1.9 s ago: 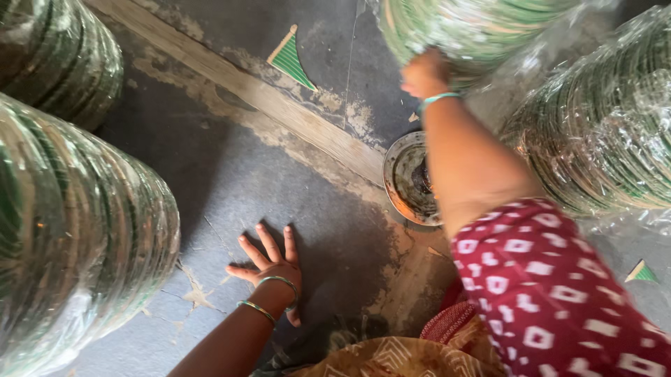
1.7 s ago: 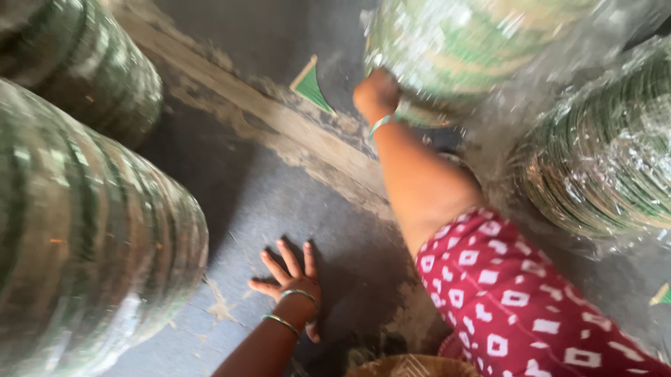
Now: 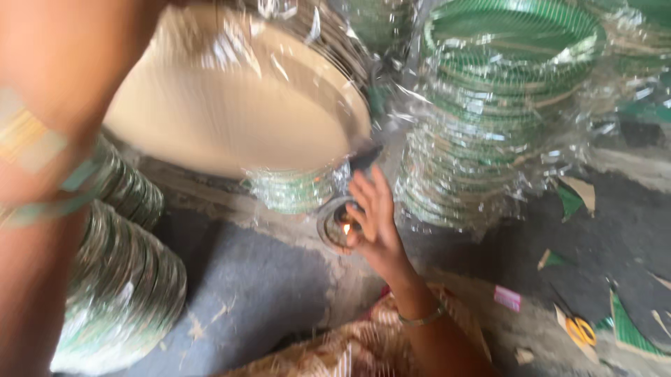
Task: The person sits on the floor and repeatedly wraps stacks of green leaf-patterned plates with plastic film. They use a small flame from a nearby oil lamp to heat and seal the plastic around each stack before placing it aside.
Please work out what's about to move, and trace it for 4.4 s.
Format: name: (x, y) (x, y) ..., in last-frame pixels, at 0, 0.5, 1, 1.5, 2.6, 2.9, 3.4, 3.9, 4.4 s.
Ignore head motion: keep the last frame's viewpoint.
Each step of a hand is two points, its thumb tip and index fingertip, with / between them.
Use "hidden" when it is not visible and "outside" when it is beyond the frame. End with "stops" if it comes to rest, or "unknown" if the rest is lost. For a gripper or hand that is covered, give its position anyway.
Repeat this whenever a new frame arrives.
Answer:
plastic-wrapped pack of green leaf plates: hidden (261, 260) (259, 260) (258, 262) (266, 182) (283, 281) (306, 274) (296, 278) (298, 291)
right hand: (364, 236)/(377, 186) (352, 222)/(352, 220) (323, 280)/(333, 266) (304, 290)/(311, 291) (329, 233)/(326, 239) (330, 237)/(331, 239) (355, 231)/(356, 228) (347, 238)/(352, 230) (294, 249)/(294, 245)

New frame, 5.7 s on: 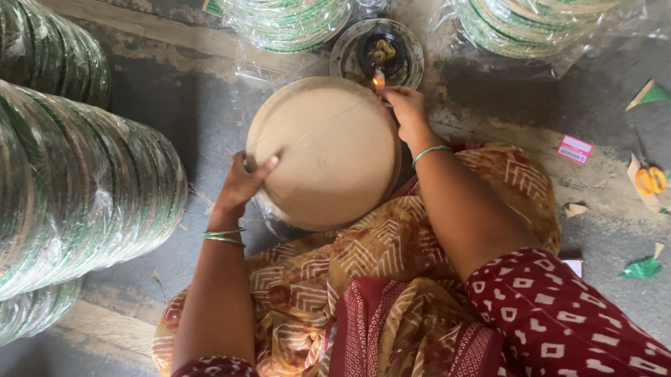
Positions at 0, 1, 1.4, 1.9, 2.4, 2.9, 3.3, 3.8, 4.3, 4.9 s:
plastic-wrapped pack of green leaf plates: (323, 153) (266, 132) (261, 148) (224, 40) (310, 149) (323, 144) (289, 157) (304, 165) (318, 146) (283, 141)
left hand: (275, 158)/(252, 151) (247, 208)/(212, 192) (208, 216)/(200, 214) (142, 126)/(132, 117) (240, 115)/(238, 117) (251, 101)/(251, 105) (224, 96)/(226, 97) (240, 87)/(241, 89) (269, 139)/(259, 147) (237, 139)/(212, 105)
right hand: (381, 90)/(380, 90) (348, 165)/(357, 157) (359, 147)/(367, 149) (346, 86)/(342, 94) (360, 92)/(358, 89) (375, 82)/(386, 75) (326, 118)/(320, 101) (308, 106)/(310, 99) (372, 86)/(369, 87) (352, 111)/(343, 90)

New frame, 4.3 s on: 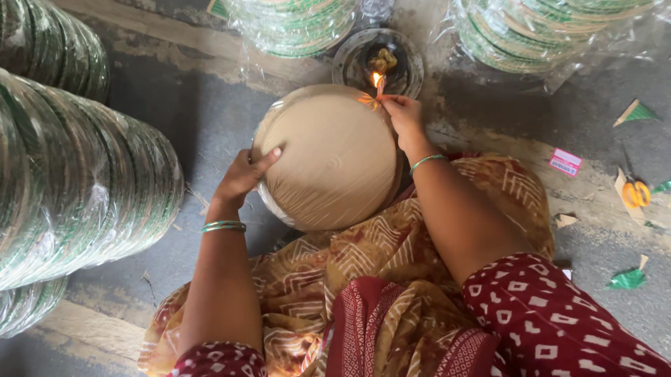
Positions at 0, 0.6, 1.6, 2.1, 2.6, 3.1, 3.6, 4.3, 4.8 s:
tall stack of sealed green plate packs: (79, 183) (79, 183) outside outside outside outside (48, 248) (36, 330) outside
plastic-wrapped pack of green leaf plates: (327, 157) (296, 156) (276, 167) (275, 172) (293, 162) (294, 168) (293, 174) (277, 158) (149, 185)
left hand: (278, 150)/(266, 157) (251, 155)/(223, 117) (153, 228)/(129, 226) (166, 208)/(172, 213) (247, 67)/(236, 61) (242, 77)/(229, 66) (190, 189)/(177, 174) (181, 292)/(172, 262) (137, 373)/(115, 326)
right hand: (382, 96)/(380, 98) (369, 126)/(359, 104) (342, 159)/(343, 152) (348, 161)/(365, 149) (351, 151)/(372, 128) (351, 168)/(364, 152) (350, 159)/(356, 136) (347, 144)/(356, 113) (244, 193)/(237, 159)

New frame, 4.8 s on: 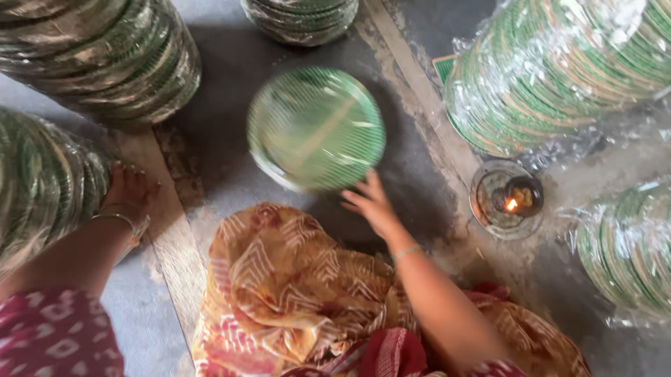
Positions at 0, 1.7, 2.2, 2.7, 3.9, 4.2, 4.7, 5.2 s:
tall stack of sealed green plate packs: (47, 188) hidden (327, 189) stops
plastic-wrapped pack of green leaf plates: (316, 129) (326, 90) stops
plastic-wrapped pack of green leaf plates: hidden outside (466, 143) (425, 153) (461, 172) (539, 285) (452, 213) (457, 213)
left hand: (136, 230)/(159, 180) outside (392, 75)/(398, 80) (328, 197)/(318, 190) (395, 168)/(403, 152) (479, 107)/(477, 102) (441, 132)/(437, 131) (476, 140)/(469, 140)
right hand: (349, 195)/(365, 168) outside (548, 197)/(547, 190) (460, 243)/(468, 240) (530, 221)/(534, 211) (587, 194)/(582, 202) (535, 206)/(537, 205) (531, 218)/(541, 222)

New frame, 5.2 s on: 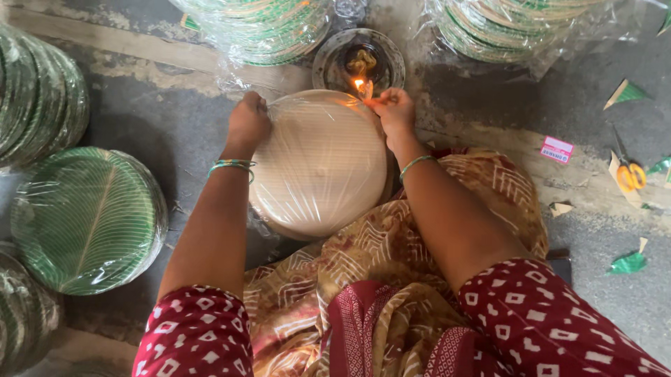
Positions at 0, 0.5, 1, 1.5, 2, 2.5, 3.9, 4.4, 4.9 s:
plastic-wrapped pack of green leaf plates: (319, 163) (286, 188) (300, 206) (313, 174) (286, 181) (259, 157) (277, 187) (319, 156) (291, 173)
left hand: (261, 100)/(259, 104) (228, 122)/(234, 119) (223, 118)/(230, 123) (263, 178)/(250, 174) (232, 172)/(213, 154) (263, 213)/(224, 163) (189, 152)/(185, 145) (247, 112)/(246, 116) (204, 114)/(208, 117)
right hand: (370, 103)/(380, 97) (339, 163)/(332, 132) (281, 152)/(284, 143) (363, 107)/(362, 108) (348, 135)/(349, 122) (323, 145)/(332, 120) (330, 124)/(327, 120) (373, 97)/(381, 92) (346, 144)/(341, 114)

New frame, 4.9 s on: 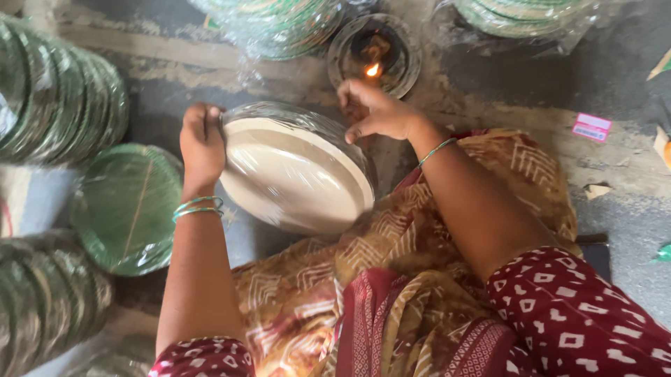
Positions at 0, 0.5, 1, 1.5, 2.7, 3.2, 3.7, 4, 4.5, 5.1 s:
plastic-wrapped pack of green leaf plates: (297, 168) (308, 193) (324, 156) (295, 154) (40, 234) (83, 201) stops
plastic-wrapped pack of green leaf plates: hidden hidden hidden hidden hidden outside outside (236, 169) (219, 118) (234, 126)
left hand: (211, 114)/(216, 116) (277, 124)/(275, 123) (281, 175)/(270, 184) (243, 154)/(231, 142) (73, 266)/(12, 298) outside outside outside (156, 198)/(167, 195) (224, 172)/(201, 189)
right hand: (352, 136)/(346, 105) (300, 148)/(299, 138) (373, 88)/(370, 89) (364, 104)/(365, 94) (189, 196)/(178, 174) (338, 98)/(334, 91) (355, 20)/outside (362, 45)/(333, 50) (309, 142)/(314, 137) (286, 138)/(306, 122)

